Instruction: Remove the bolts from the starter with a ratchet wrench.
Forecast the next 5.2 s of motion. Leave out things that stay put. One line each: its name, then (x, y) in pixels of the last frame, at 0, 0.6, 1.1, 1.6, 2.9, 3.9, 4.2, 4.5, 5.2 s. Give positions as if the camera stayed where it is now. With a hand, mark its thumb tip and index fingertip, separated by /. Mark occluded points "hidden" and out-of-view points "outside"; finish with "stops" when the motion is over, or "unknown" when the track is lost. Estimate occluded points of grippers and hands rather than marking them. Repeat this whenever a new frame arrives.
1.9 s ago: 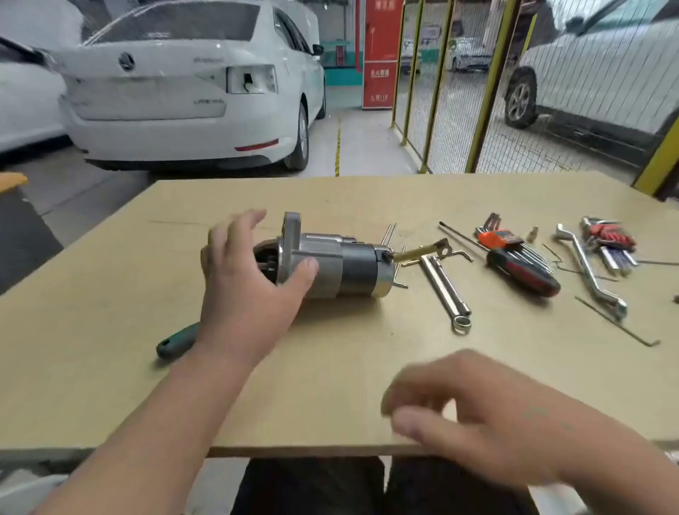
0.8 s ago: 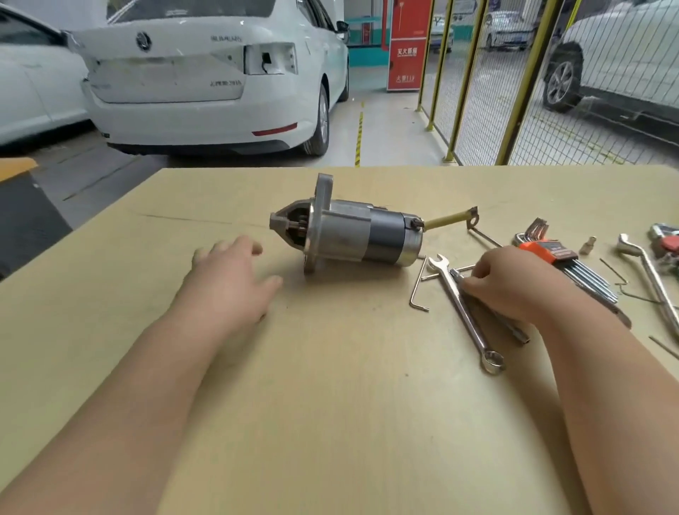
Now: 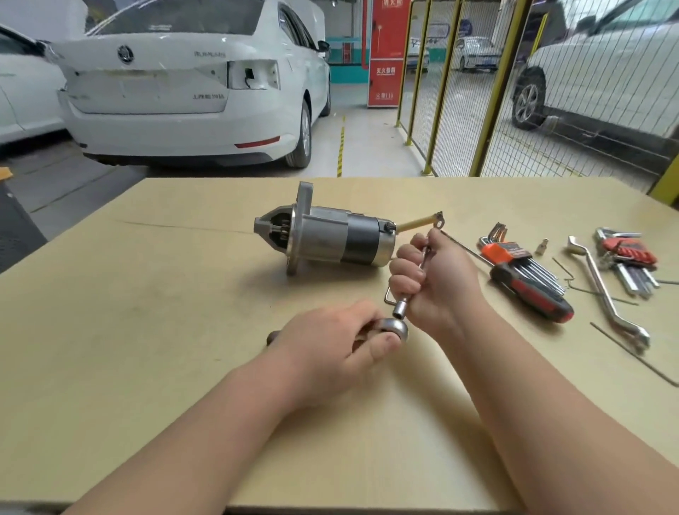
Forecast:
starter motor: (329, 236) (329, 236) (329, 236) (329, 236) (338, 267) (342, 232) (333, 227) (338, 222) (341, 227)
green-handled ratchet wrench: (334, 333) (336, 330) (305, 320) (376, 234) (503, 198) (488, 211) (450, 239) (427, 259) (426, 262)
socket extension bar: (412, 285) (406, 274) (328, 241) (410, 223) (429, 252) (429, 270) (394, 286) (384, 304) (384, 304)
left hand: (395, 331)/(378, 332) (398, 332)/(373, 329) (362, 296)/(349, 297) (328, 182)/(301, 156) (330, 263)/(330, 217) (348, 278)/(330, 203) (336, 261)/(320, 227) (348, 241)/(324, 243) (348, 236)/(341, 251)
right hand: (422, 234)/(420, 244) (411, 218)/(405, 233) (385, 279)/(370, 229) (401, 249)/(413, 250) (480, 209)/(487, 234) (462, 224)/(460, 243) (437, 249)/(429, 268) (425, 264)/(431, 262) (420, 266)/(428, 267)

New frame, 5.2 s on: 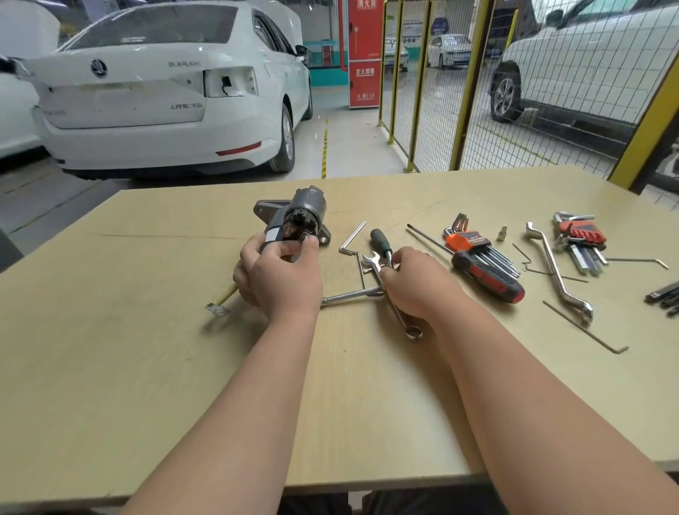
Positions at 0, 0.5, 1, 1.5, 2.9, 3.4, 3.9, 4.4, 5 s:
starter motor: (292, 225) (293, 224) (286, 226) (283, 230) (291, 238) (291, 238) (291, 238) (290, 235) (271, 233)
green-handled ratchet wrench: (387, 255) (387, 256) (387, 255) (386, 255) (388, 254) (457, 196) (470, 205) (444, 209) (423, 199)
socket extension bar: (350, 296) (350, 295) (346, 296) (346, 296) (367, 291) (407, 261) (396, 230) (377, 251) (354, 247)
left hand: (310, 234)/(305, 249) (312, 236)/(304, 250) (290, 235)/(270, 236) (287, 231)/(255, 218) (356, 268)/(347, 271) (373, 270)/(378, 268) (359, 227)/(356, 215) (287, 210)/(268, 189) (288, 249)/(263, 216)
right hand: (383, 259)/(393, 259) (385, 259)/(393, 259) (384, 261)/(392, 260) (384, 262)/(392, 261) (385, 266)/(396, 272) (453, 220)/(457, 220) (430, 231)/(436, 222) (419, 242)/(418, 229) (398, 219)/(396, 223)

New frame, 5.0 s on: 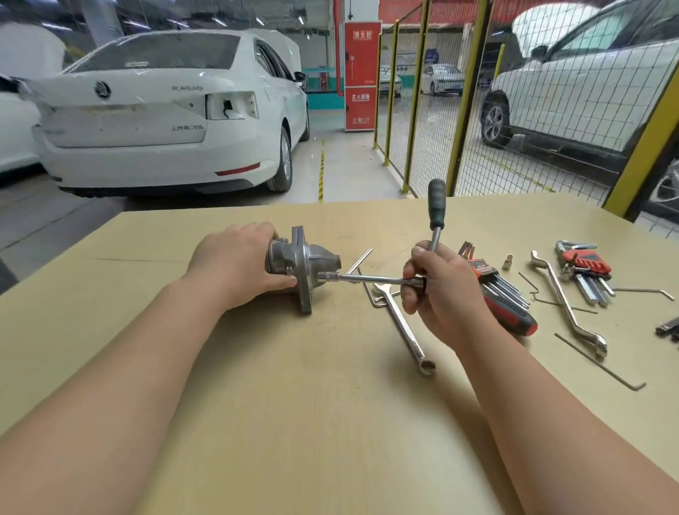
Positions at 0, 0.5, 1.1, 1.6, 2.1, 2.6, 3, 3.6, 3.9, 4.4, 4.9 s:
starter motor: (286, 265) (288, 280) (293, 278) (289, 280) (291, 280) (289, 280) (286, 281) (282, 278) (281, 273) (281, 279) (277, 280)
green-handled ratchet wrench: (436, 231) (415, 239) (409, 229) (430, 248) (421, 225) (415, 233) (414, 248) (438, 256) (432, 268) (431, 297) (424, 240)
socket extension bar: (366, 278) (353, 287) (353, 286) (362, 283) (359, 288) (362, 281) (362, 285) (359, 288) (359, 288) (358, 283) (357, 294)
left hand: (298, 279)/(273, 244) (313, 295)/(292, 256) (313, 296)/(302, 251) (329, 284)/(320, 285) (330, 284)/(319, 283) (329, 282)/(321, 279) (331, 285)/(322, 287) (322, 288)/(321, 293) (334, 283)/(336, 289) (336, 282)/(337, 282) (334, 293)/(330, 290)
right hand: (410, 250)/(410, 255) (396, 257)/(396, 263) (392, 258)/(384, 262) (394, 279)/(392, 269) (390, 286)/(388, 280) (412, 267)/(385, 276) (404, 280)/(394, 284) (394, 290)/(384, 281) (396, 295)/(391, 283) (389, 291)/(383, 273) (384, 279)/(377, 291)

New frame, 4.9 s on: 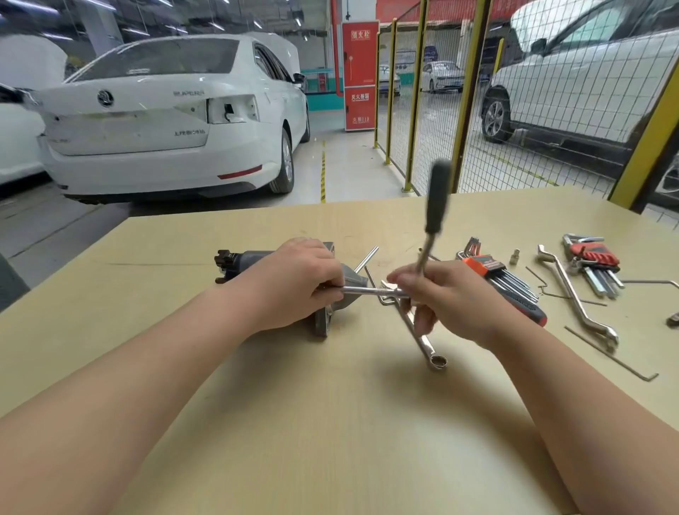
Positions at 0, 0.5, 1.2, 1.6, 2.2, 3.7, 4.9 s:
starter motor: (289, 278) (289, 278) (287, 278) (305, 280) (302, 279) (298, 277) (295, 277)
green-handled ratchet wrench: (431, 236) (434, 246) (435, 280) (437, 267) (447, 286) (451, 239) (488, 308)
socket extension bar: (366, 291) (360, 292) (363, 284) (350, 287) (356, 283) (373, 288) (408, 291)
left hand: (343, 290)/(339, 288) (343, 293)/(339, 287) (342, 294)/(342, 286) (318, 300)/(329, 260) (338, 283)/(334, 278) (303, 313)/(310, 278) (339, 281)/(345, 294)
right hand: (392, 276)/(385, 288) (393, 288)/(389, 290) (392, 291)/(385, 282) (391, 294)/(385, 287) (387, 278)/(386, 269) (402, 261)/(393, 287) (449, 291)/(450, 307)

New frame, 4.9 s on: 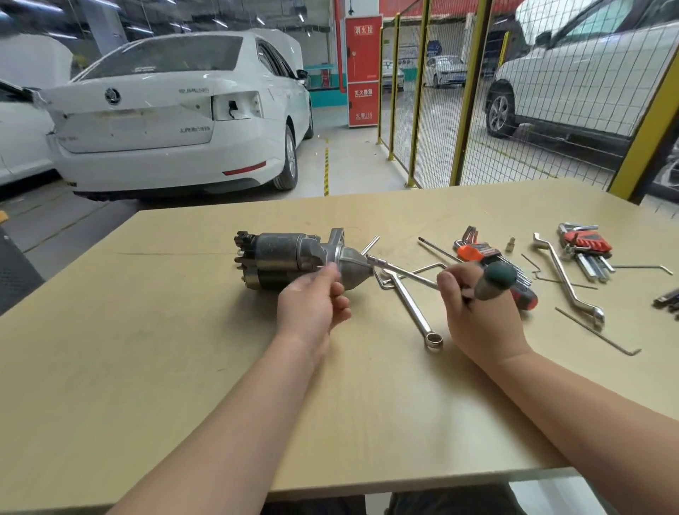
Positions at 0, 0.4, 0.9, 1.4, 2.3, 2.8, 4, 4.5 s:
starter motor: (297, 261) (297, 261) (317, 264) (313, 263) (290, 273) (293, 267) (305, 264) (301, 255)
green-handled ratchet wrench: (480, 289) (480, 277) (434, 207) (432, 198) (398, 181) (403, 185) (417, 222) (394, 180)
socket extension bar: (405, 274) (406, 275) (368, 255) (358, 246) (333, 262) (337, 254) (348, 252) (355, 255)
short metal bolt: hidden (372, 307) (363, 287) stops
left hand: (340, 264)/(346, 276) (374, 302)/(364, 300) (310, 220)/(315, 235) (297, 235)/(312, 239) (309, 279)/(292, 246) (316, 271)/(298, 241) (312, 255)/(314, 255) (313, 263)/(317, 264)
right hand: (443, 273)/(444, 289) (441, 270)/(440, 294) (401, 223)/(398, 254) (399, 212)/(393, 247) (360, 214)/(364, 245) (375, 230)/(380, 241) (368, 228)/(380, 240) (376, 204)/(380, 238)

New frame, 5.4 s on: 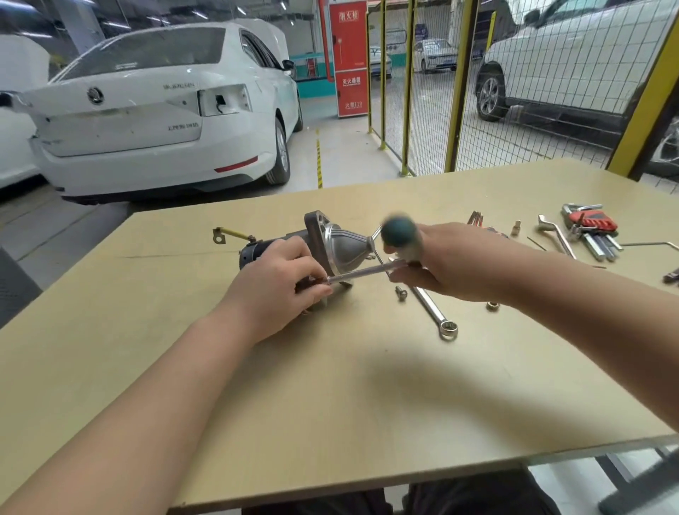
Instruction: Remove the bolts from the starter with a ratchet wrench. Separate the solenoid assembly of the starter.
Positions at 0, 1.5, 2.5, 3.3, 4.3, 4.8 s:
starter motor: (308, 253) (304, 254) (313, 257) (308, 265) (301, 269) (306, 251)
green-handled ratchet wrench: (405, 244) (415, 210) (423, 240) (473, 260) (381, 384) (381, 384)
socket extension bar: (361, 273) (353, 284) (359, 299) (381, 296) (387, 309) (391, 315)
short metal bolt: hidden hidden hidden (318, 299) (318, 299) (329, 229)
left hand: (328, 286)/(324, 277) (325, 287)/(312, 270) (328, 291)/(303, 272) (319, 325)/(291, 286) (304, 329)/(283, 287) (327, 268)/(298, 238)
right hand: (391, 271)/(391, 248) (384, 242)/(394, 266) (385, 263)/(389, 304) (422, 282)/(416, 297) (337, 305)/(335, 295) (329, 222)/(334, 235)

